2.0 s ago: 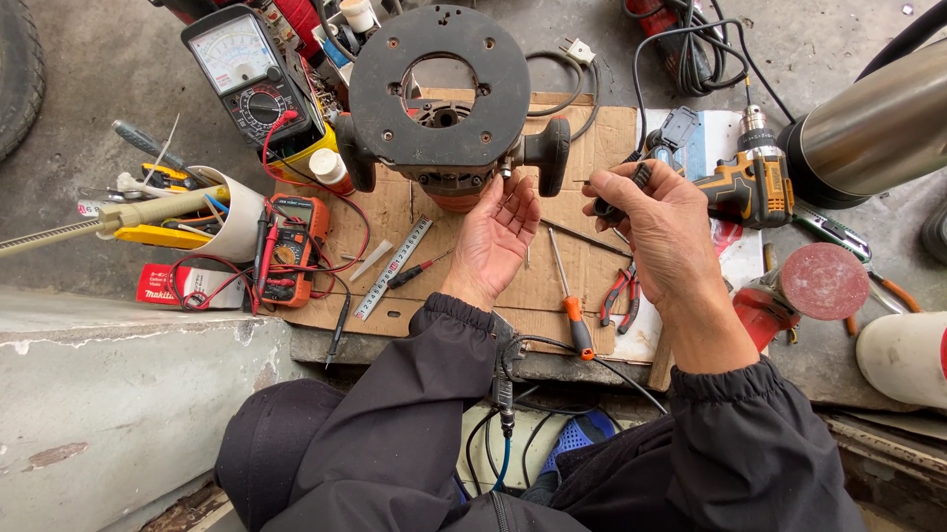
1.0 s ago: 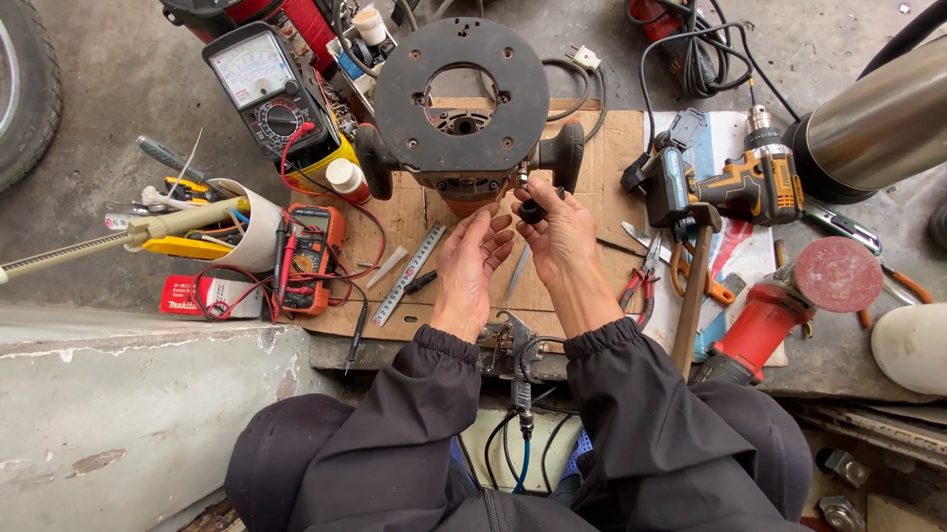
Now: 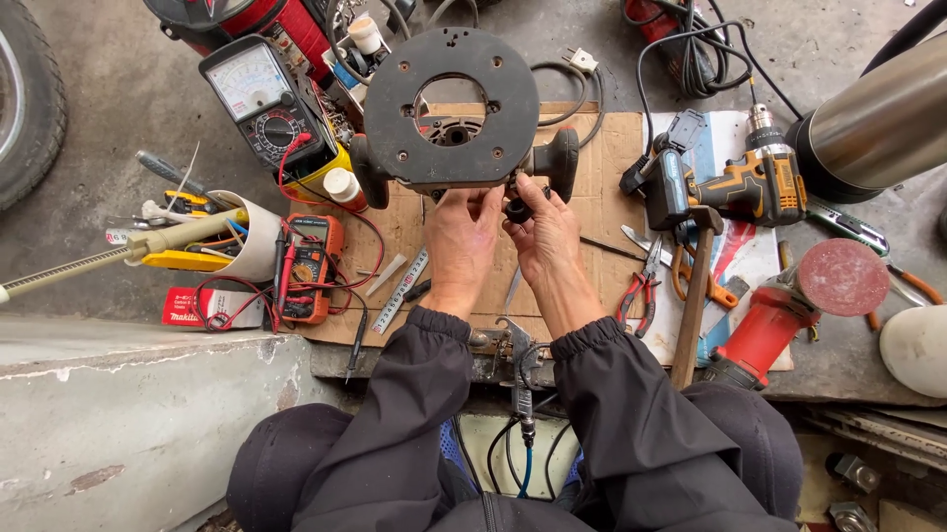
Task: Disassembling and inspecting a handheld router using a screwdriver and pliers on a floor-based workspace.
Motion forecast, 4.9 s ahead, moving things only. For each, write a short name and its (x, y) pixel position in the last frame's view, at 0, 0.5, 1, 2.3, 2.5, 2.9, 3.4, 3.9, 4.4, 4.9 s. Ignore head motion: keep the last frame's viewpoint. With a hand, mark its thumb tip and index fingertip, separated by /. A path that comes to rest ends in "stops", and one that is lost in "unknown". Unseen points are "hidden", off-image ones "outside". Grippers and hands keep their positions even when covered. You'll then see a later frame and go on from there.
plunge router: (454, 123) (451, 126) (461, 151) stops
black plastic lock lever: (519, 208) (519, 211) (537, 282) (554, 395) (550, 399) (547, 407) (549, 403) (529, 380) (523, 375) (531, 391)
left hand: (499, 187)/(495, 200) (497, 177)/(491, 199) (523, 273)/(521, 264) (538, 458)/(551, 463) (535, 458)/(551, 464) (530, 479)/(547, 482) (525, 457)/(545, 458) (488, 414)/(503, 413) (473, 408)/(491, 412) (490, 419)/(506, 421)
right hand: (522, 175)/(532, 187) (522, 181)/(529, 190) (535, 255)/(535, 255) (561, 348)/(528, 356) (561, 352)/(526, 359) (555, 359)/(522, 366) (562, 359)/(529, 366) (552, 377)/(520, 343) (531, 387)/(525, 353) (534, 408)/(531, 352)

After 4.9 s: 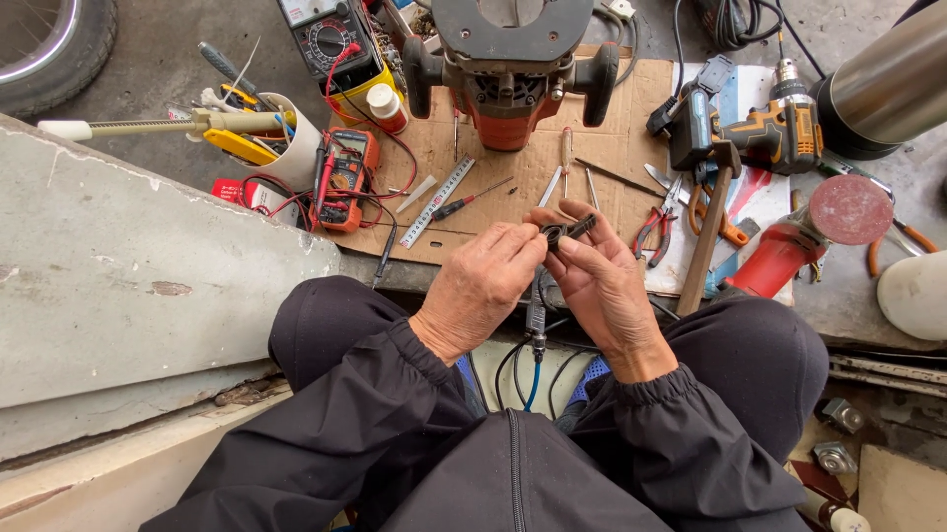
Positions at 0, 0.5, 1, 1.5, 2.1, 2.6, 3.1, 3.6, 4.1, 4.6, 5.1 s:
black plastic lock lever: (564, 232) (568, 233) (565, 239) (560, 239) (566, 240) (564, 241) (555, 242) (564, 235) (558, 166) (549, 107) (544, 97)
left hand: (528, 246)/(544, 242) (530, 244)/(547, 240) (541, 258)/(550, 242) (541, 254)/(545, 239) (545, 252)/(532, 240) (542, 242)/(537, 240) (555, 261)/(555, 228) (564, 247)/(558, 225) (560, 181)/(553, 159) (557, 115)/(542, 103) (550, 104)/(528, 98)
right hand: (566, 243)/(566, 201) (568, 245)/(572, 200) (565, 250)/(573, 200) (565, 249)/(571, 201) (561, 245)/(574, 208) (558, 241)/(573, 219) (576, 229)/(577, 227) (591, 223)/(583, 233) (575, 173)/(576, 161) (561, 114)/(559, 110) (557, 110)/(555, 106)

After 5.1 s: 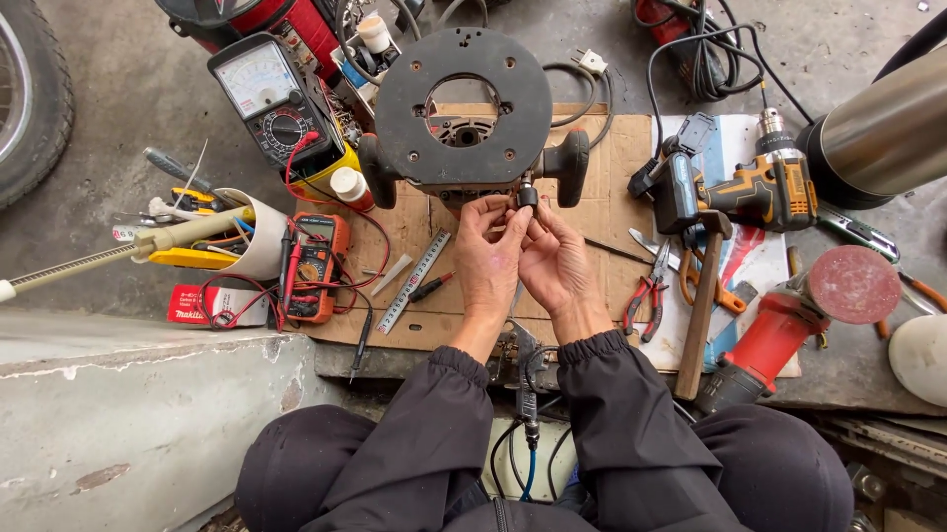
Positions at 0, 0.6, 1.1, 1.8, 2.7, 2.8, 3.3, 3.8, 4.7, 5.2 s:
plunge router: (465, 126) (465, 126) (465, 126) (493, 123) (483, 126) stops
black plastic lock lever: (527, 197) (531, 194) (541, 190) (545, 179) (540, 186) (539, 184) (538, 189) (534, 192) (541, 198) (533, 197)
left hand: (533, 211)/(508, 200) (499, 201)/(484, 198) (441, 70)/(425, 30) (556, 73)/(517, 16) (450, 213)/(465, 182) (463, 250)/(478, 231) (526, 210)/(524, 183) (538, 207)/(533, 188) (525, 206)/(526, 200) (524, 205)/(525, 203)
right hand: (542, 208)/(540, 202) (548, 200)/(549, 196) (550, 201)/(545, 192) (548, 184)/(552, 188) (555, 184)/(559, 192) (558, 184)/(559, 192) (554, 181)/(555, 193) (549, 188)/(548, 190) (542, 192)/(554, 187) (544, 202)/(547, 193)

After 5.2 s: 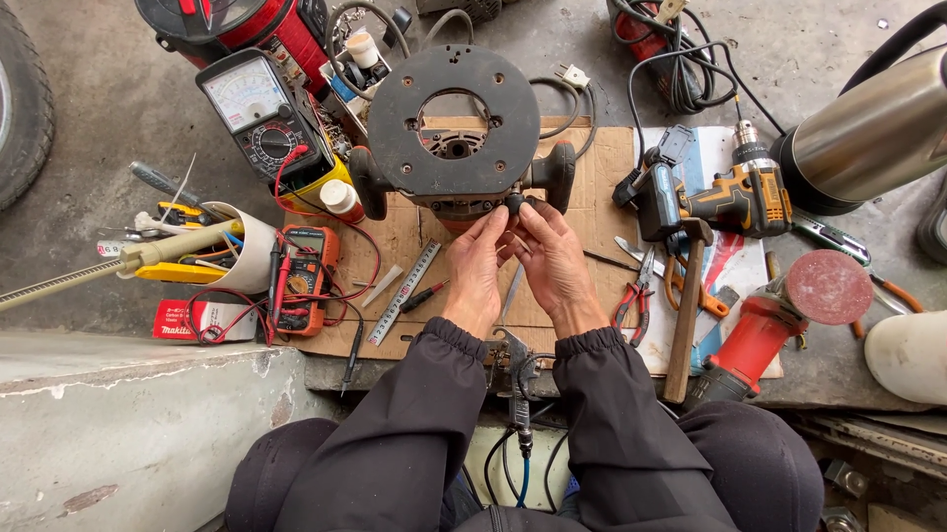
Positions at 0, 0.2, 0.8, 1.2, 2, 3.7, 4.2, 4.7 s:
plunge router: (454, 136) (454, 136) (454, 136) (477, 138) (469, 139) (472, 134) (455, 168) (455, 168)
black plastic lock lever: (513, 204) (516, 202) (525, 203) (525, 200) (533, 197) (526, 201) stops
left hand: (504, 212)/(506, 210) (502, 212)/(504, 212) (493, 64)/(442, 15) (524, 88)/(467, 25) (530, 86)/(472, 24) (524, 83)/(467, 20) (386, 256)/(401, 268) (492, 281)/(485, 273)
right hand: (523, 208)/(527, 200) (520, 207)/(530, 199) (531, 211)/(540, 195) (529, 205)/(534, 194) (527, 196)/(548, 192) (575, 230)/(552, 232) (603, 278)/(599, 278) (581, 329)/(595, 321)

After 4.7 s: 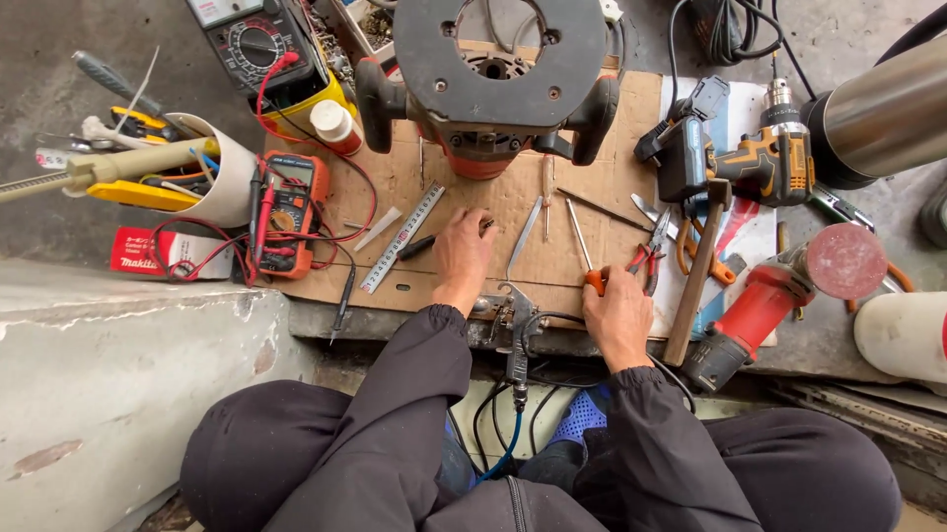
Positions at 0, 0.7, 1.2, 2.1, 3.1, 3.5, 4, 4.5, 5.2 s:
orange and black screwdriver: (590, 272) (597, 353) (607, 391) (574, 285) (566, 256) stops
small dark screw: (487, 222) (545, 227) (546, 250) (558, 146) (558, 137) hidden hidden hidden hidden
left hand: (495, 231)/(488, 222) (524, 227)/(539, 219) (525, 250)/(545, 236) (553, 149)/(550, 152) (549, 133)/(550, 142) (561, 184)/(569, 188) (572, 185)/(558, 194) (573, 191)/(554, 200) (567, 186)/(565, 199)
right hand: (586, 287)/(601, 280) (590, 382)/(592, 328) (603, 413)/(601, 356) (564, 300)/(569, 261) (556, 269)/(561, 236) (572, 258)/(555, 249) (555, 284)/(555, 286) (565, 280)/(550, 280) (571, 273)/(544, 278)

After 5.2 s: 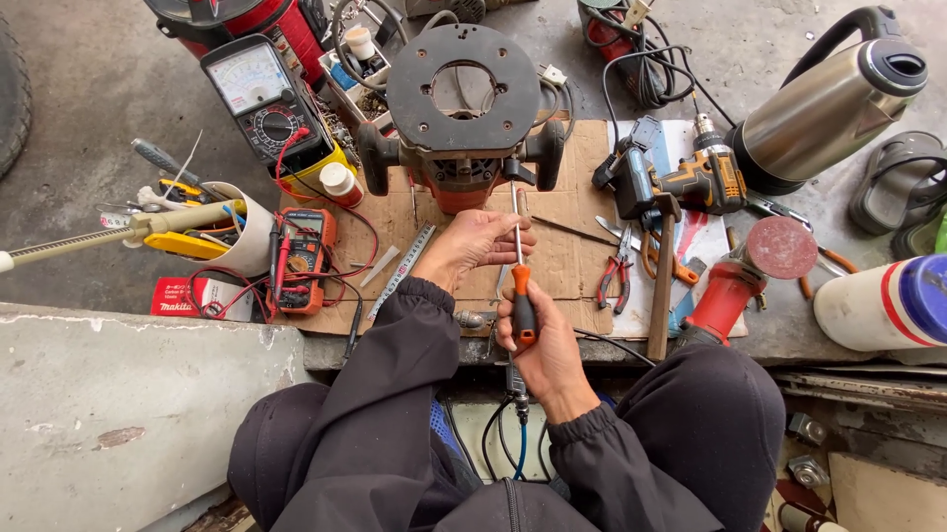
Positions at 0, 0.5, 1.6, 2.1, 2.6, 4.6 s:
plunge router: (463, 112) (463, 112) (463, 112) (463, 112) (478, 100) hidden
orange and black screwdriver: (521, 266) (520, 266) (516, 262) (530, 264) (535, 249) (576, 226)
left hand: (522, 213)/(524, 225) (526, 213)/(529, 228) (530, 216)/(520, 228) (525, 213)/(523, 235) (511, 57)/(467, 3) unknown
right hand: (532, 280)/(512, 289) (534, 281)/(507, 290) (509, 288)/(512, 292) (520, 277)/(535, 272) (529, 261)/(538, 252) (523, 285)/(529, 263)

